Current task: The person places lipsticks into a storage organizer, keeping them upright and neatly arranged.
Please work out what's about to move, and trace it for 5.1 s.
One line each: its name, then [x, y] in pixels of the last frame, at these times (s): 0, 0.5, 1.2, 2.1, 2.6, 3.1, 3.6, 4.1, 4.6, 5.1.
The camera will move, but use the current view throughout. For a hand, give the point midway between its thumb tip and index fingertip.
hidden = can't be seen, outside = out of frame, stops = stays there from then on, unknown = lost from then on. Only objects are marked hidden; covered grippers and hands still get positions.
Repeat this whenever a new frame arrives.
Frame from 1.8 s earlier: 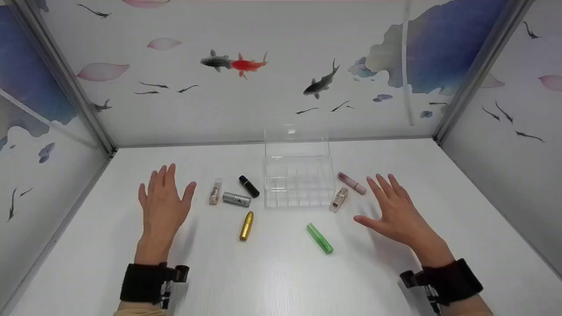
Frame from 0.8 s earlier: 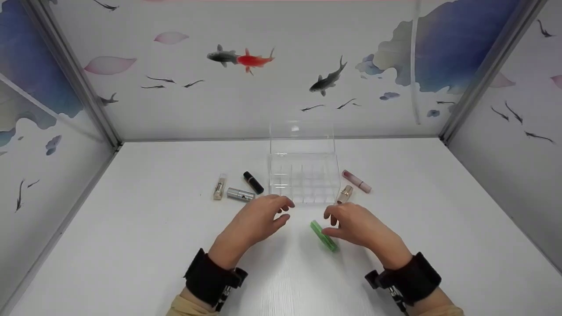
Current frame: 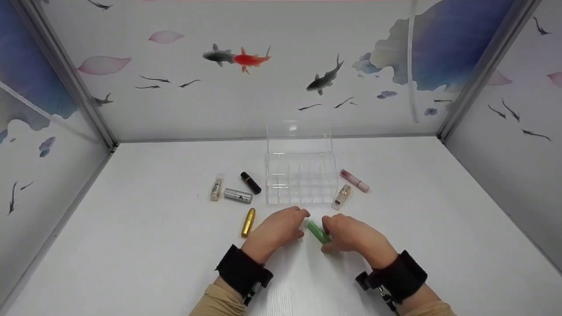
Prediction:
green lipstick tube: [320, 233] [317, 231] [317, 192] [286, 174] [278, 176] [273, 182] [272, 187] [272, 191] stops
left hand: [308, 226] [311, 225] [322, 190] [293, 169] [286, 169] [281, 172] [279, 177] [278, 180] stops
right hand: [332, 243] [331, 235] [320, 200] [291, 171] [284, 170] [279, 173] [279, 178] [278, 182] stops

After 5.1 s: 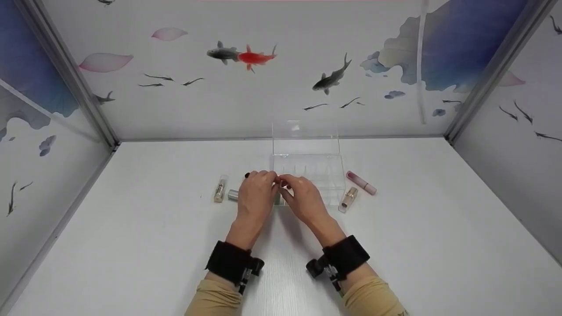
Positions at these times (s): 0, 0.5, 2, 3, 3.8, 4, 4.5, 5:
gold bullet-shaped lipstick: hidden hidden [255, 220] [266, 209] [282, 179] [287, 174] [294, 166] [291, 174]
left hand: [282, 183] [279, 181] [254, 229] [263, 218] [286, 186] [292, 181] [297, 166] [295, 170]
right hand: [283, 185] [285, 180] [261, 218] [270, 207] [288, 174] [292, 170] [298, 163] [296, 168]

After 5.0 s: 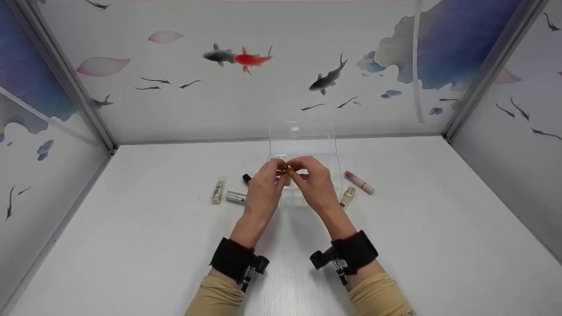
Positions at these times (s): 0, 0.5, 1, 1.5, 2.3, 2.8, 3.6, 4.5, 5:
gold bullet-shaped lipstick: [288, 175] [288, 182] [288, 188] [288, 192] stops
left hand: [291, 170] [290, 176] [290, 180] [289, 184] [288, 185] [282, 182] [241, 192] [242, 201] [248, 204]
right hand: [292, 169] [292, 175] [292, 180] [291, 184] [292, 185] [292, 184] [267, 194] [252, 210] [255, 206]

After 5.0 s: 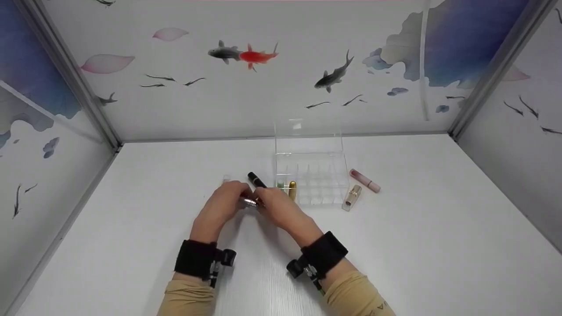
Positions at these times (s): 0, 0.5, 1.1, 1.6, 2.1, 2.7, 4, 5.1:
silver lipstick tube: [249, 201] [256, 190] [280, 183] [297, 175] [305, 172] [306, 175] [306, 189] [305, 192]
left hand: [254, 202] [263, 189] [279, 180] [296, 171] [306, 166] [310, 170] [308, 181] [307, 183]
right hand: [261, 204] [266, 195] [285, 189] [297, 177] [304, 172] [308, 174] [308, 181] [309, 184]

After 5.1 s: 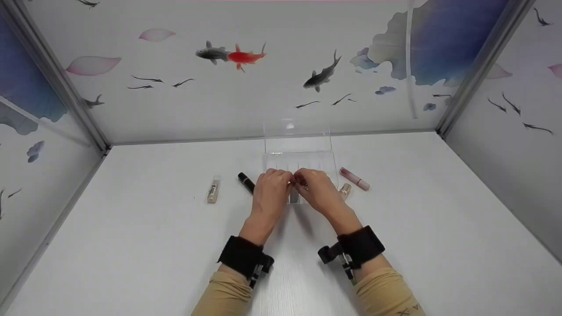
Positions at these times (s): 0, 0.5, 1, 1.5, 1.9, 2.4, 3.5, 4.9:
clear and rose-gold lipstick: [344, 192] [344, 192] [344, 192] [344, 192] [344, 192] [343, 193] [341, 204] [325, 167]
left hand: [296, 182] [296, 182] [299, 181] [319, 187] [334, 202] [341, 205] [341, 212] [330, 168]
right hand: [298, 183] [299, 183] [308, 175] [341, 166] [346, 180] [346, 189] [346, 201] [330, 164]

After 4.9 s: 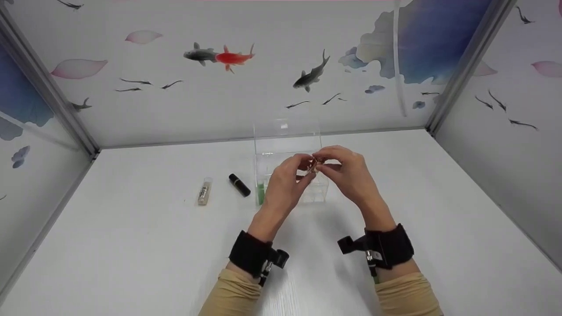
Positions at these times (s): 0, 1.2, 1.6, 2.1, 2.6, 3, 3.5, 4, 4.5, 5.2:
clear and rose-gold lipstick: [312, 167] [301, 174] [299, 180] [299, 188] stops
left hand: [319, 167] [304, 172] [303, 176] [301, 180] [301, 181] [302, 180] [303, 178] [316, 178] [328, 186] [352, 193]
right hand: [319, 163] [303, 172] [302, 177] [303, 181] [303, 182] [304, 181] [313, 173] [349, 170] [356, 179] [356, 184]

